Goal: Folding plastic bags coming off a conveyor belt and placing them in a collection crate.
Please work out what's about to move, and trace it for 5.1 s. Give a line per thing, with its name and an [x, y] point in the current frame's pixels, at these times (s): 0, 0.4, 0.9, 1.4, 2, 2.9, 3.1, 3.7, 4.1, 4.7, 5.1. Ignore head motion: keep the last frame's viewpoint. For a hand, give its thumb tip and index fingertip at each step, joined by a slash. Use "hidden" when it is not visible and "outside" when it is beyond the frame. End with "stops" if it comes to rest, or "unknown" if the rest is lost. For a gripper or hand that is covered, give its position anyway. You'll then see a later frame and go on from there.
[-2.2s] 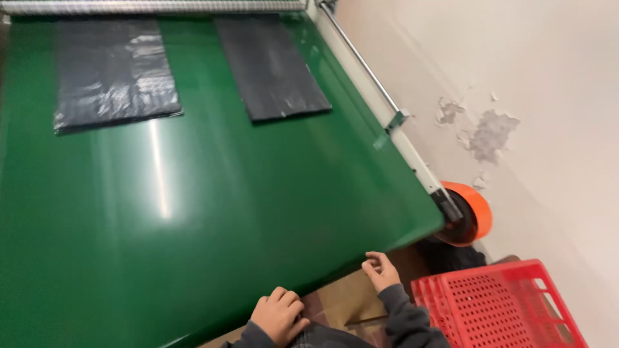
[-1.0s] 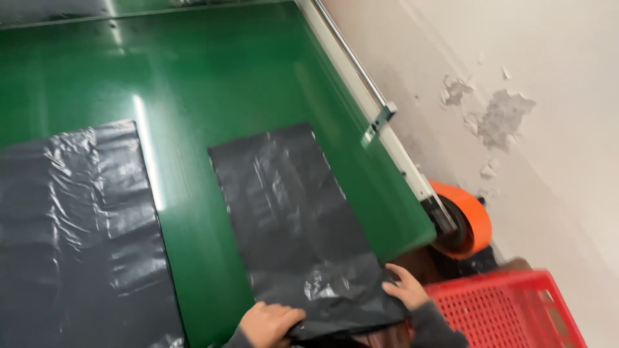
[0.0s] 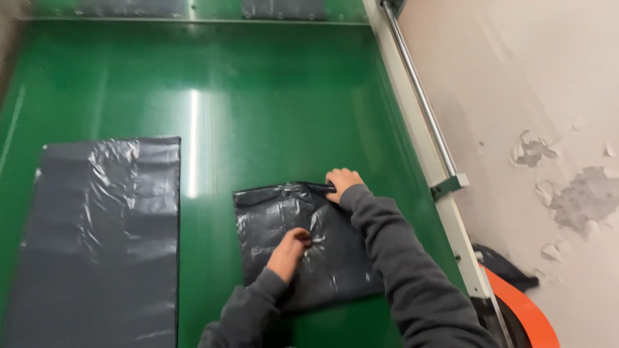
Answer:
narrow black plastic bag: [309, 246] [300, 284] [311, 282] [320, 300] [332, 289] [349, 296] stops
wide black plastic bag: [100, 246] [100, 246] [100, 246] [100, 246] [100, 246] [148, 287] [171, 292] [203, 252] [188, 263] [151, 303] [160, 309]
left hand: [298, 238]/[298, 228] [217, 264]/[255, 259] [311, 285]/[297, 251] [295, 347]/[295, 337] [297, 282]/[285, 274] outside outside [93, 229]/[86, 222] [69, 251]/[127, 243] outside outside
right hand: [327, 199]/[329, 185] [365, 295]/[359, 291] [299, 270]/[308, 234] outside/[293, 325] [363, 307]/[367, 292] outside outside [200, 208]/[205, 181] [166, 229]/[160, 222] [201, 317]/[188, 315] outside

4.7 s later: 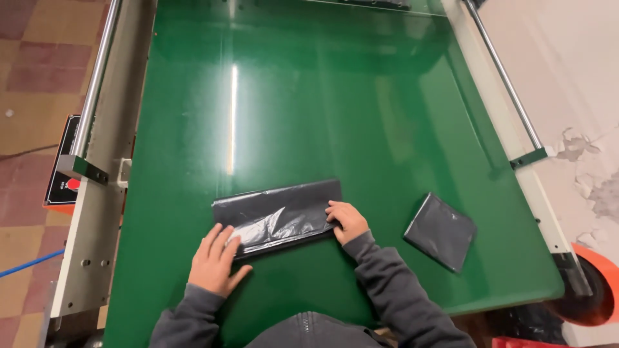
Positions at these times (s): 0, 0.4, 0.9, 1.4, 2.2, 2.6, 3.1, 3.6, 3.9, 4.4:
wide black plastic bag: [279, 217] [286, 223] [306, 228] [392, 235] [411, 216] [462, 226] outside outside outside outside
left hand: [247, 265]/[237, 236] [257, 277]/[255, 274] [290, 217]/[274, 218] [384, 225]/[380, 217] [421, 210]/[404, 191] [490, 218]/[492, 208] [444, 258]/[451, 242] unknown
right hand: [338, 224]/[332, 218] [297, 280]/[282, 254] [325, 244]/[319, 235] [410, 236]/[431, 227] [449, 219]/[470, 203] [495, 231]/[523, 203] outside outside [523, 288]/[535, 279] [457, 232]/[476, 226]

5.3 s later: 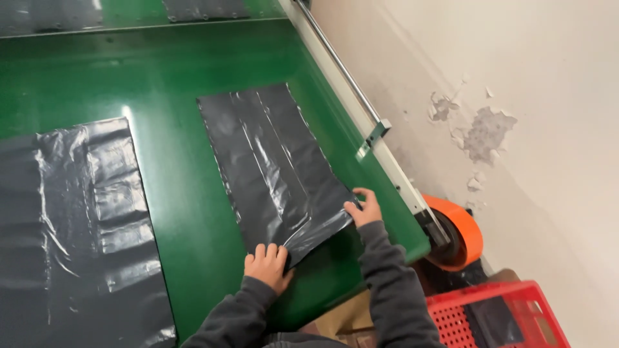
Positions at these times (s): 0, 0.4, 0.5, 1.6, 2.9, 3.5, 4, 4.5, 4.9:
narrow black plastic bag: [271, 172] [281, 186] [279, 201] [273, 217] [295, 220] [317, 217] stops
wide black plastic bag: [77, 242] [77, 242] [77, 242] [77, 242] [77, 242] [77, 242] [100, 262] [163, 261] [179, 234]
left hand: [292, 274]/[280, 251] [249, 256]/[247, 250] [236, 213]/[231, 209] [195, 223]/[228, 216] [265, 209]/[273, 221] [255, 249]/[231, 235] [178, 342]/[166, 334] unknown
right hand: [346, 207]/[356, 192] [378, 219]/[354, 211] [346, 193]/[334, 182] [330, 219]/[322, 213] [308, 243]/[304, 238] [306, 241]/[307, 229] [186, 335]/[166, 302] [253, 304]/[251, 297] [185, 179]/[188, 164]

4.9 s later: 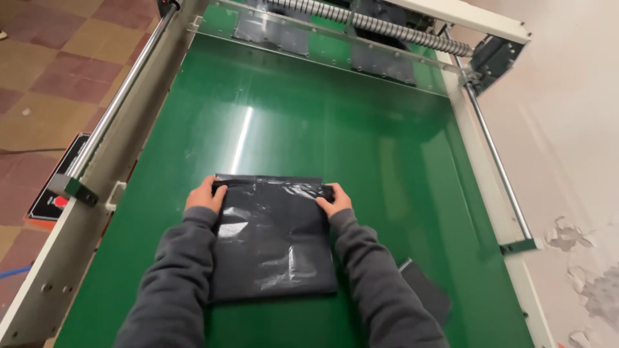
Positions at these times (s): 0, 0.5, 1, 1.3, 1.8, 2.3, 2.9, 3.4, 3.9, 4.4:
wide black plastic bag: [273, 240] [272, 228] [253, 263] [262, 278] [281, 279] [386, 298] [411, 293] outside outside outside
left hand: [228, 188]/[220, 183] [235, 194]/[248, 201] [205, 289]/[193, 256] [231, 326]/[230, 320] [264, 267]/[249, 262] [371, 284]/[364, 274] [400, 264]/[383, 258] outside/[477, 346] outside outside
right hand: [318, 199]/[325, 187] [304, 191]/[307, 181] [300, 288]/[294, 279] [255, 337]/[243, 310] [296, 291]/[294, 279] [397, 303]/[419, 287] [428, 304]/[452, 296] outside/[511, 334] outside outside

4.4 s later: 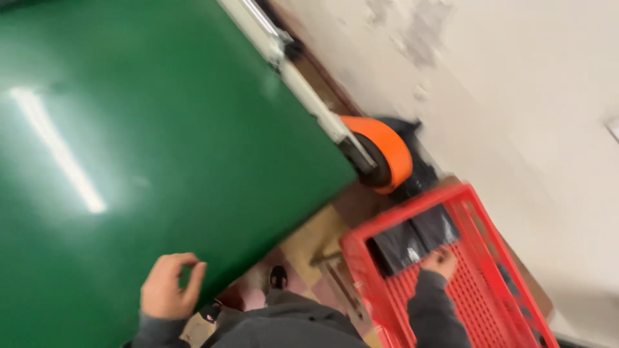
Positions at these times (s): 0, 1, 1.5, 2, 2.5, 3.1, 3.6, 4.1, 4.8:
narrow black plastic bag: hidden [162, 146] [159, 149] [165, 150] [173, 146] [163, 160] [176, 163] [214, 162] [217, 155]
wide black plastic bag: hidden outside outside outside outside outside outside outside [0, 213]
left hand: [202, 262]/[194, 258] [187, 290]/[168, 243] [170, 259]/[165, 248] [78, 131]/[76, 131] [125, 126]/[121, 119] [100, 187]/[103, 176] [177, 212]/[174, 208] [179, 165]/[172, 168] [67, 300]/[31, 284]
right hand: [434, 250]/[439, 245] [266, 173]/[292, 154] [267, 154]/[273, 139] [223, 80]/[217, 98] [177, 89]/[178, 74] [231, 151]/[220, 144] [191, 211]/[167, 192] [247, 169]/[242, 167] [48, 273]/[30, 256]

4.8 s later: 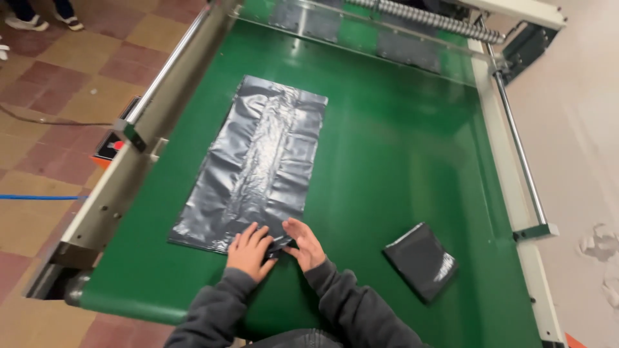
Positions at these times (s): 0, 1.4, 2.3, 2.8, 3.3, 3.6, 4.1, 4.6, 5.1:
wide black plastic bag: [256, 166] [293, 214] [283, 226] [305, 242] [319, 253] [392, 252] [380, 241] [383, 254] outside
left hand: [275, 263]/[272, 235] [271, 161]/[264, 155] [238, 245]/[242, 238] [281, 208]/[281, 220] [318, 221]/[316, 214] [400, 225]/[395, 217] [407, 227]/[397, 212] [455, 268]/[470, 259] outside
right hand: [298, 243]/[291, 221] [321, 160]/[325, 153] [302, 247]/[295, 226] [313, 254]/[310, 246] [335, 263]/[341, 256] [426, 254]/[449, 246] [428, 247]/[454, 239] [478, 278]/[509, 252] outside

